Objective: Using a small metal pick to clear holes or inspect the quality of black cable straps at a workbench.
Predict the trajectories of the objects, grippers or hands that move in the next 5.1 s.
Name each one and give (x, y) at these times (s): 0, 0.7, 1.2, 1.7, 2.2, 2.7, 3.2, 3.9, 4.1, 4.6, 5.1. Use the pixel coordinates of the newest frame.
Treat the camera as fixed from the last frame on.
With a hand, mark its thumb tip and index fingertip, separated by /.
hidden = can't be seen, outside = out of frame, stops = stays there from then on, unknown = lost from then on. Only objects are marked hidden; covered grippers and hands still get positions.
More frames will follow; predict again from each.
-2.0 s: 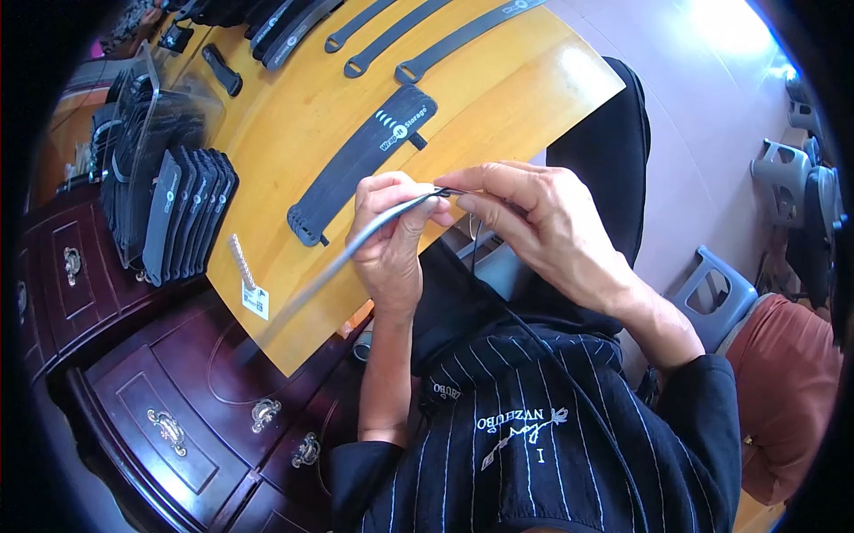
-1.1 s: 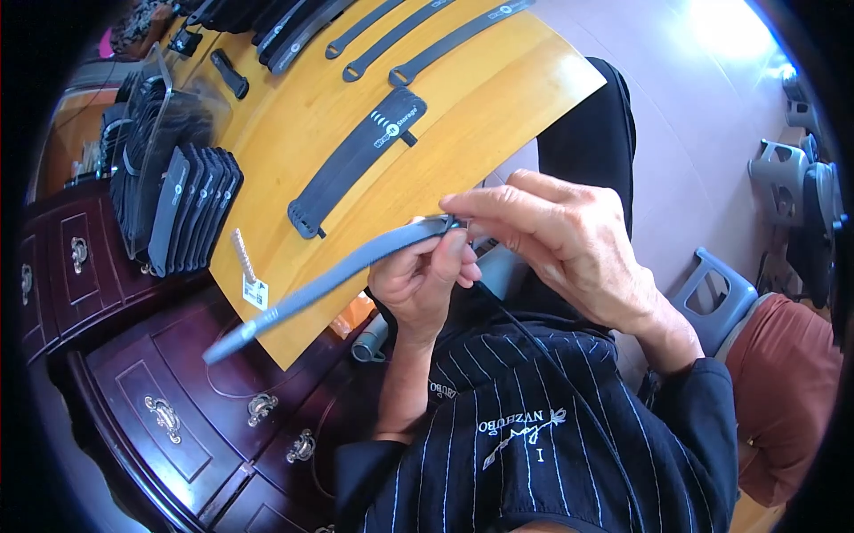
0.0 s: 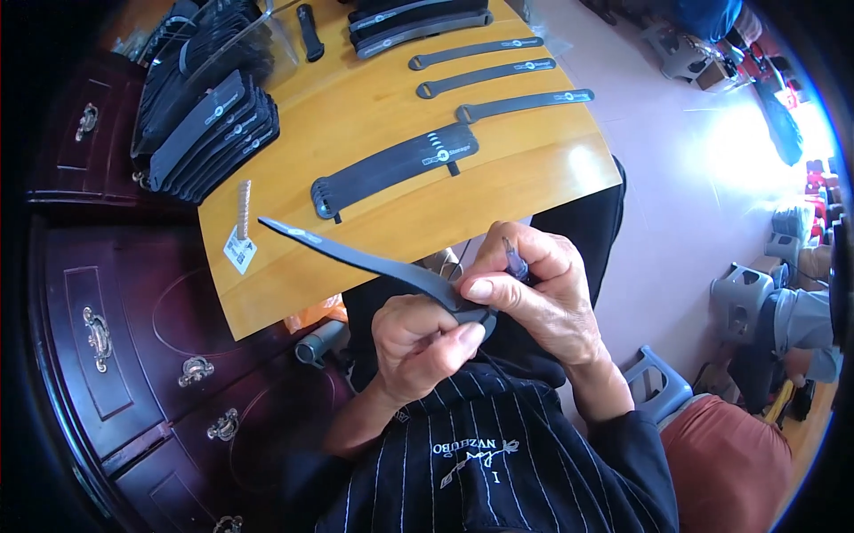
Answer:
small metal pick with purple handle: (515, 261) (545, 177) (555, 144) (512, 147) (717, 387) (653, 397) (463, 299) (533, 185) (544, 168) (532, 156) (529, 151)
black cable strap: (387, 270) (539, 306) (491, 326) (492, 320) (492, 312) (493, 318) (463, 256) (424, 223) (420, 211) (411, 203) (410, 200)
black cable strap: (387, 266) (711, 139) (599, 129) (576, 138) (563, 139) stops
left hand: (467, 330)/(465, 342) (492, 389)/(467, 382) (466, 378)/(451, 371) (471, 368)/(452, 362) (475, 366)/(460, 356) (466, 352)/(476, 341) (416, 358)/(434, 344) (331, 243)/(326, 239) (328, 236)/(326, 233) (326, 225)/(317, 221) (328, 221)/(318, 220)
right hand: (463, 294)/(473, 285) (749, 140)/(750, 150) (556, 149)/(573, 148) (505, 145)/(527, 148) (746, 453)/(751, 478) (748, 456)/(669, 492) (445, 320)/(448, 283) (504, 195)/(498, 193) (505, 182)/(509, 180) (502, 169)/(504, 164) (498, 163)/(504, 161)

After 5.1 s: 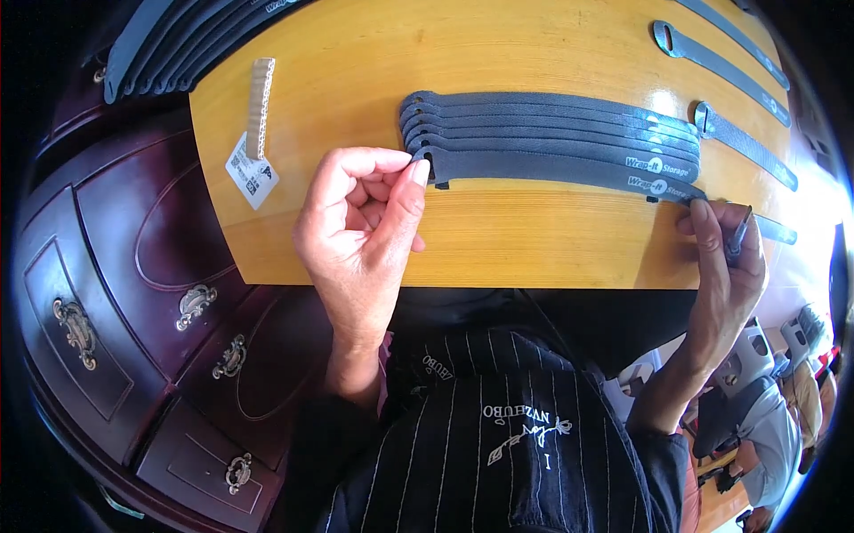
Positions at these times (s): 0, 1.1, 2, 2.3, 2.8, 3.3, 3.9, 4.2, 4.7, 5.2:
small metal pick with purple handle: (738, 235) (716, 225) (711, 211) (706, 203) (706, 207) (639, 182) (738, 141) (736, 202) (707, 320) (743, 268)
black cable strap: (751, 149) (751, 149) (751, 149) (751, 149) (751, 149) (751, 149) (732, 144) (771, 212) (581, 287) (568, 213)
left hand: (423, 169)/(404, 161) (403, 164)/(385, 159) (404, 163)/(381, 162) (408, 159)/(385, 158) (410, 158)/(400, 157) (411, 157)/(428, 161) (611, 300)/(609, 286) (616, 307)/(630, 266) (440, 277)/(440, 255) (423, 218)/(420, 190)
right hand: (699, 210)/(701, 203) (685, 202)/(691, 216) (687, 193)/(694, 205) (683, 191)/(694, 203) (686, 192)/(693, 190) (635, 191)/(658, 196) (738, 149)/(741, 136) (778, 252)/(792, 239) (682, 316)/(698, 300) (695, 254)/(697, 246)

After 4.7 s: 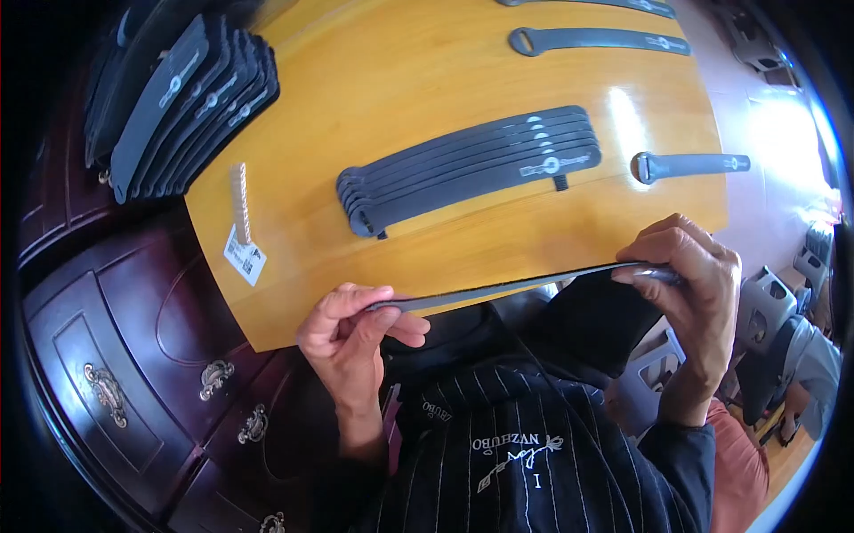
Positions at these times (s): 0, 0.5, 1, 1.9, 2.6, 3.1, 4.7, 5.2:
small metal pick with purple handle: (654, 273) (677, 208) (673, 183) (675, 178) (634, 179) (629, 173) (691, 173) (619, 294)
black cable strap: (694, 164) (694, 164) (694, 164) (694, 164) (694, 164) (694, 164) (660, 158) (677, 250)
black cable strap: (507, 286) (492, 229) (477, 201) (481, 199) (478, 199) (478, 197) (469, 193) (469, 193)
left hand: (389, 311)/(384, 293) (369, 269)/(360, 247) (363, 239)/(343, 234) (372, 231)/(352, 229) (351, 234)/(336, 240) (352, 231)/(336, 237) (443, 258)/(454, 241) (576, 285)/(590, 266)
right hand: (624, 279)/(638, 258) (625, 219)/(627, 211) (625, 189)/(628, 179) (628, 177)/(633, 173) (592, 177)/(608, 180) (589, 173)/(606, 178) (678, 174)/(684, 151) (622, 303)/(630, 280)

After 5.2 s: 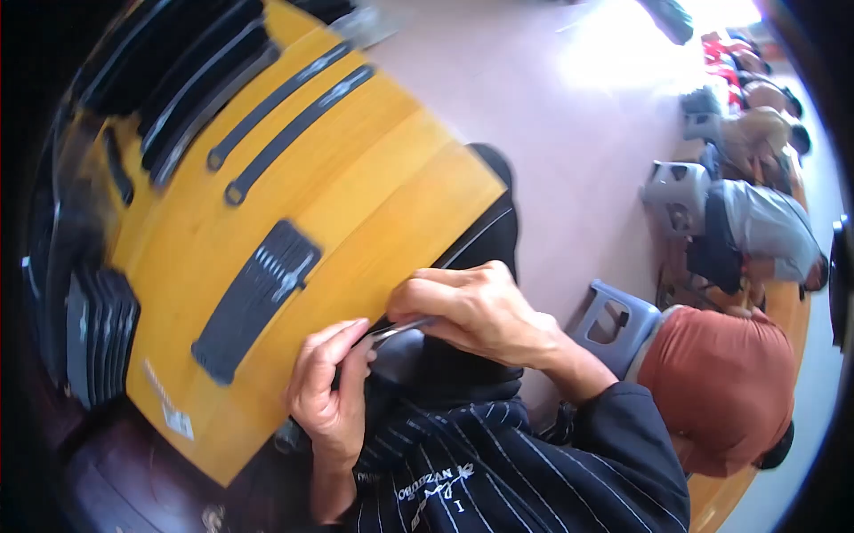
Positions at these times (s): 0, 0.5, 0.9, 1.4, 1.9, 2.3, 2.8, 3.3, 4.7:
small metal pick with purple handle: (404, 328) (425, 280) (413, 249) (394, 212) (385, 211) (378, 221) (366, 236) (359, 229) (288, 217)
black cable strap: (454, 251) (325, 361) (289, 354) (277, 331) (275, 326) (276, 328) (282, 324) (277, 329) (282, 316)
left hand: (361, 342)/(358, 324) (264, 418)/(260, 403) (238, 410)/(225, 397) (235, 386)/(221, 385) (232, 379)/(221, 381) (234, 379)/(222, 381) (231, 386)/(223, 389) (230, 385)/(222, 390) (218, 374)/(226, 367)
right hand: (417, 331)/(405, 312) (397, 311)/(402, 286) (388, 294)/(391, 279) (373, 253)/(385, 242) (360, 245)/(373, 240) (352, 252)/(364, 247) (336, 261)/(353, 251) (341, 254)/(355, 253) (276, 240)/(286, 226)

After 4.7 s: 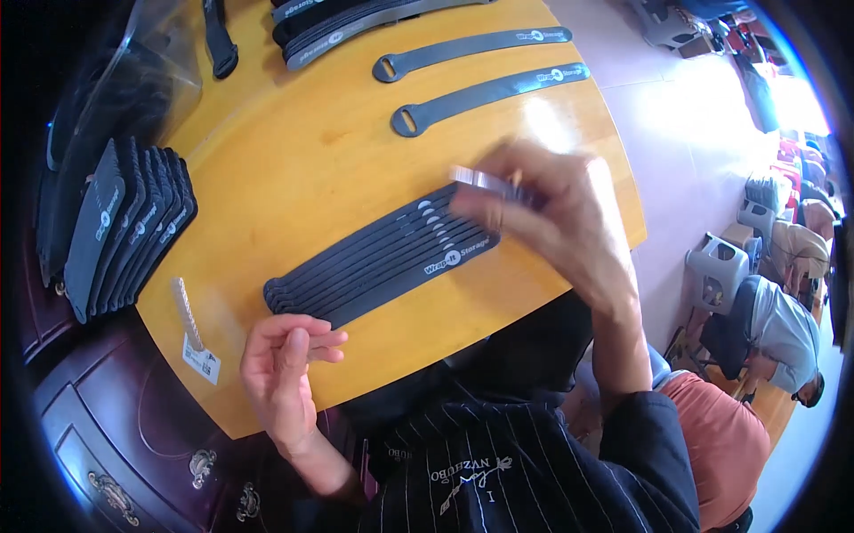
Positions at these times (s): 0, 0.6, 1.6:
small metal pick with purple handle: (488, 184) (610, 219) (562, 285)
black cable strap: (488, 92) (548, 205) (416, 322)
left hand: (294, 327)/(306, 320) (444, 370)/(442, 355) (313, 350)/(310, 344)
right hand: (468, 204)/(474, 190) (580, 218)/(593, 203) (521, 308)/(528, 296)

